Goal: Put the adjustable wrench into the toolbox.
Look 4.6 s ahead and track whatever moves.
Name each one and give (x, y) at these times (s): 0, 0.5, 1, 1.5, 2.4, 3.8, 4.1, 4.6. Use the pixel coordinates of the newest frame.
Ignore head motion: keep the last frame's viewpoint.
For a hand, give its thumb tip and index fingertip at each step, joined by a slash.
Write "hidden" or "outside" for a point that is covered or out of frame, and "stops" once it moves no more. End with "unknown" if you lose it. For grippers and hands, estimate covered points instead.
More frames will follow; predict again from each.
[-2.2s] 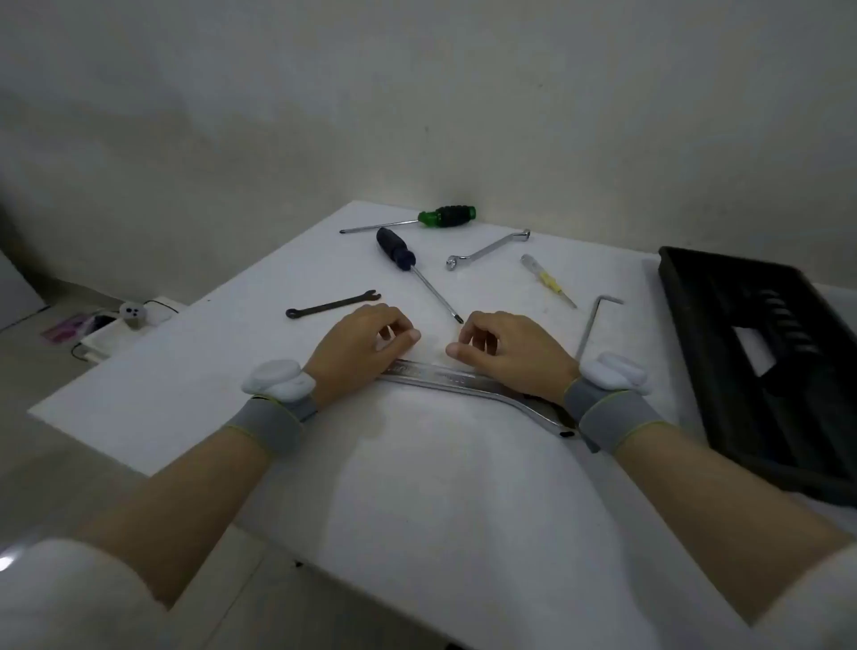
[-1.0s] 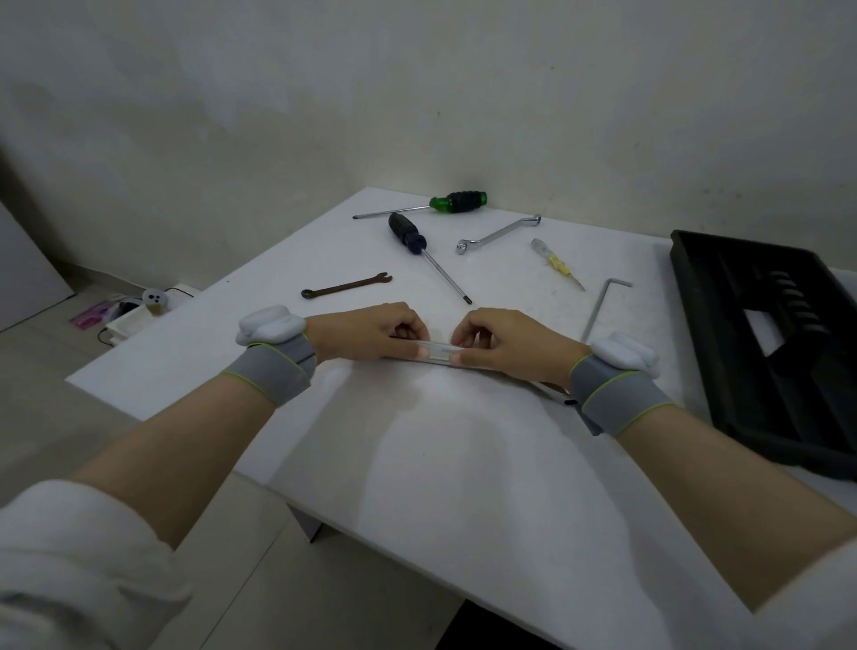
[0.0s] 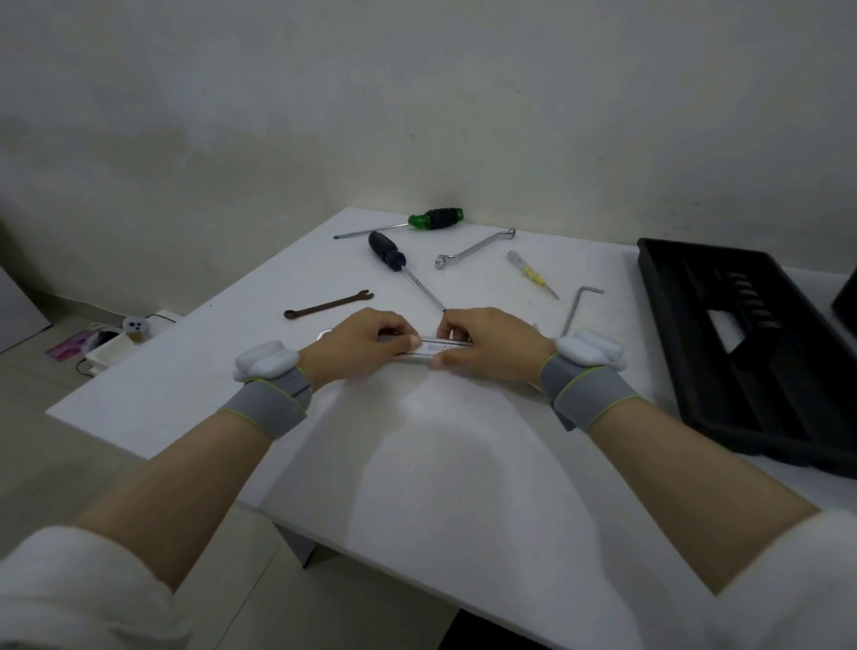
silver adjustable wrench: (439, 350) (515, 267) (722, 201) outside outside outside outside outside
left hand: (417, 336)/(417, 343) (484, 258)/(455, 287) (625, 225)/(609, 268) outside outside outside outside outside
right hand: (431, 357)/(442, 342) (496, 276)/(517, 260) (714, 200)/(729, 177) outside outside outside outside outside

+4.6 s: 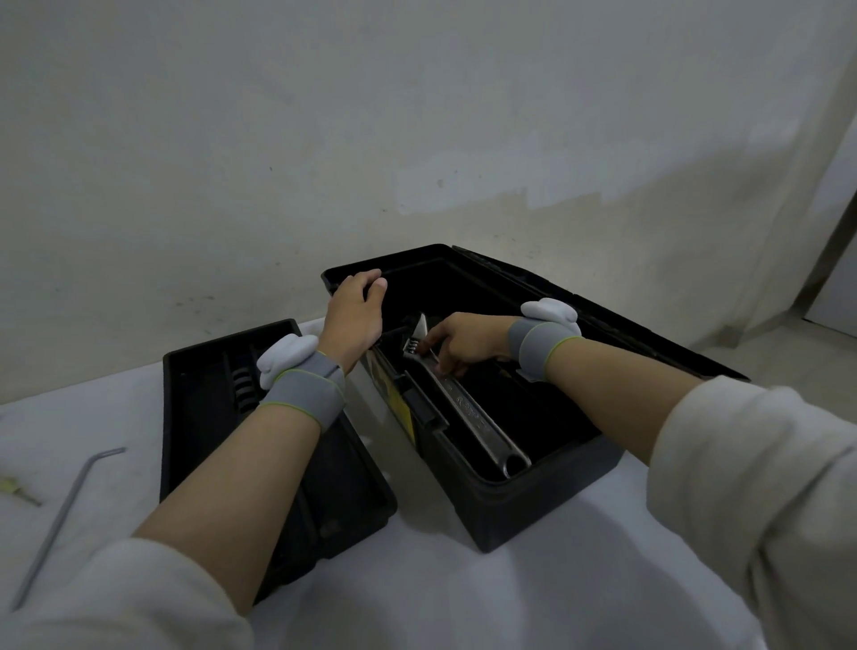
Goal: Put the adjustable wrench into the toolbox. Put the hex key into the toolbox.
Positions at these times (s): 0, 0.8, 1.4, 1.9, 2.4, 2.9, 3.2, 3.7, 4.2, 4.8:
silver adjustable wrench: (459, 399) (398, 401) stops
black plastic toolbox tray: (262, 436) (262, 436) (262, 436) (262, 436) (251, 450) (237, 456) (210, 433) (153, 361) (267, 242) (470, 243)
left hand: (381, 278)/(377, 268) (373, 270)/(369, 266) (239, 287)/(251, 291) (176, 386)/(179, 374) (175, 430)/(166, 414) (164, 439)/(155, 414) (135, 420)/(127, 394) (67, 344)/(62, 315) (180, 228)/(170, 201) (391, 236)/(377, 226)
right hand: (440, 369)/(419, 354) (430, 354)/(420, 334) (308, 272)/(318, 255) (213, 378)/(231, 358) (216, 423)/(235, 382) (205, 426)/(226, 382) (179, 404)/(201, 356) (121, 329)/(147, 274) (251, 212)/(257, 164) (452, 214)/(443, 183)

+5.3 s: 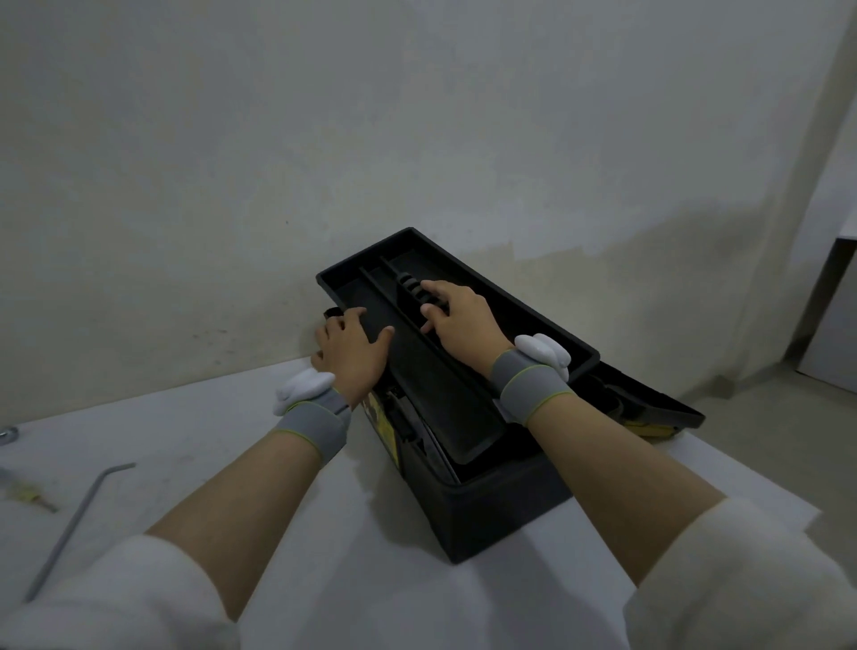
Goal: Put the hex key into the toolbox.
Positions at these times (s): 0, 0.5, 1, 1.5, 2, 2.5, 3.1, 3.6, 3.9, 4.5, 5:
black plastic toolbox tray: (449, 335) (452, 358) (459, 374) (461, 380) (459, 382) (460, 373) (455, 366) stops
silver hex key: (72, 524) (72, 524) (72, 524) (72, 524) (72, 524) (72, 524) (72, 524) (72, 524) (75, 513) (117, 506) (137, 503)
left hand: (387, 325)/(361, 308) (374, 336)/(362, 312) (378, 343)/(365, 323) (385, 345)/(375, 330) (372, 338)/(373, 331) (322, 330)/(314, 323) (104, 434)/(113, 445) (65, 532)/(54, 527) (68, 530)/(68, 523) (77, 529)/(73, 538) (66, 531)/(76, 524)
right hand: (426, 307)/(422, 282) (430, 322)/(427, 300) (434, 339)/(433, 317) (434, 346)/(433, 327) (424, 355)/(428, 330) (401, 343)/(425, 333) (167, 439)/(182, 428) (121, 520)/(138, 500) (137, 511)/(153, 492) (158, 503)/(174, 485) (164, 510)/(179, 494)

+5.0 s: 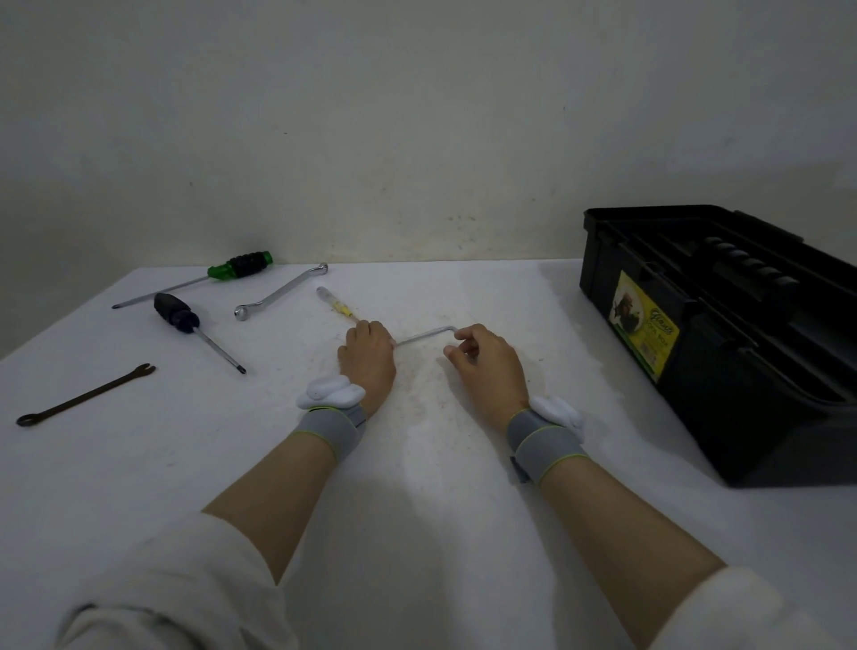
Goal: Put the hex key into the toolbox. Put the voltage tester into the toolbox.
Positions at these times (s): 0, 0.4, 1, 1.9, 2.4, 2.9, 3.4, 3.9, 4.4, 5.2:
silver hex key: (420, 336) (409, 308) (439, 300) (667, 190) (730, 248) (719, 316) (715, 341) (714, 342) hidden hidden
left hand: (379, 340)/(380, 339) (374, 326)/(385, 330) (409, 326)/(412, 337) (595, 205)/(603, 217) (679, 257)/(675, 251) (676, 261)/(666, 252) (675, 259)/(665, 250) (664, 253)/(656, 244) (533, 250)/(534, 246) (333, 326)/(337, 313)
right hand: (449, 346)/(455, 338) (426, 331)/(429, 330) (429, 311)/(432, 309) (664, 174)/(663, 176) (729, 234)/(717, 236) (708, 305)/(718, 307) (714, 327)/(705, 326) (712, 267)/(713, 277) (595, 213)/(595, 226) (387, 327)/(390, 326)

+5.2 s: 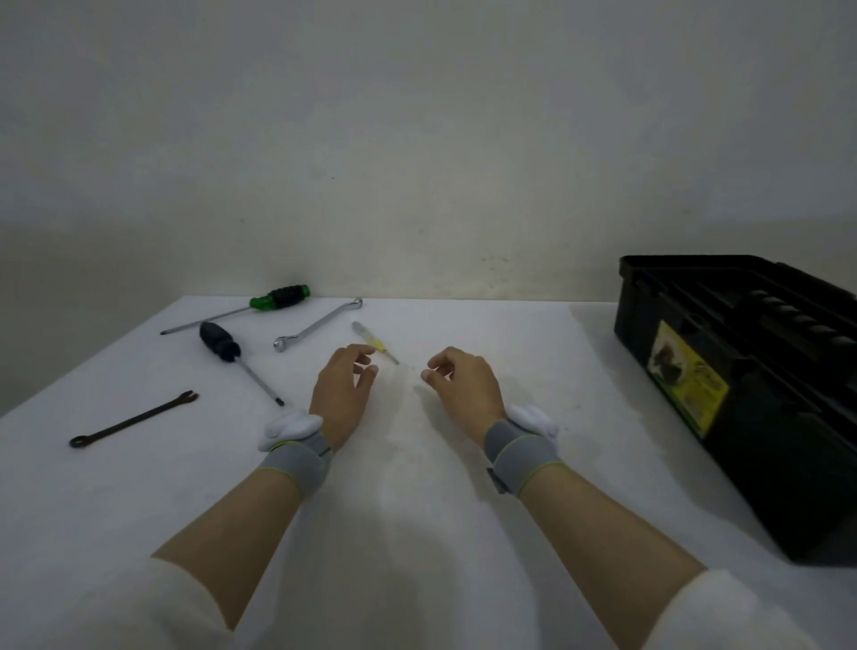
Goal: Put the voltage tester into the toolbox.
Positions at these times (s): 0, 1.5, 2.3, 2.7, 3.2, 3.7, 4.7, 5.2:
yellow voltage tester: (375, 342) (400, 364) (448, 347) (461, 284) (529, 282) (689, 232) (800, 349) (799, 387)
left hand: (370, 364)/(375, 351) (389, 359)/(395, 352) (426, 341)/(431, 345) (448, 299)/(452, 308) (519, 290)/(523, 297) (656, 256)/(662, 266) (735, 276)/(735, 295) (728, 274)/(729, 289)
right hand: (425, 367)/(427, 366) (419, 365)/(413, 364) (470, 335)/(472, 330) (491, 293)/(492, 293) (540, 267)/(538, 270) (695, 216)/(693, 219) (800, 331)/(800, 331) (786, 365)/(787, 354)

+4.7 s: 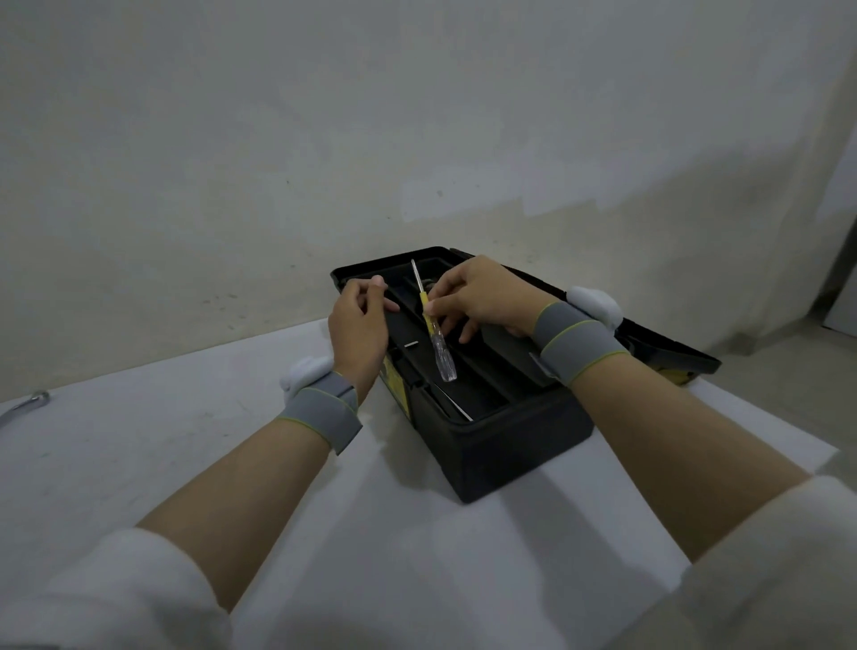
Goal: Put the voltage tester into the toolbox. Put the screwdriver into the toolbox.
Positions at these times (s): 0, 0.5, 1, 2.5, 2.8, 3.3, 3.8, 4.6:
yellow voltage tester: (431, 323) (441, 353) (456, 370) hidden hidden hidden hidden hidden
left hand: (375, 274)/(386, 289) (369, 274)/(379, 286) (373, 273)/(383, 287) outside outside outside outside outside
right hand: (425, 309)/(427, 309) (428, 339)/(428, 329) (433, 359)/(429, 353) (54, 456)/(69, 448) outside outside outside (76, 487)/(78, 493)

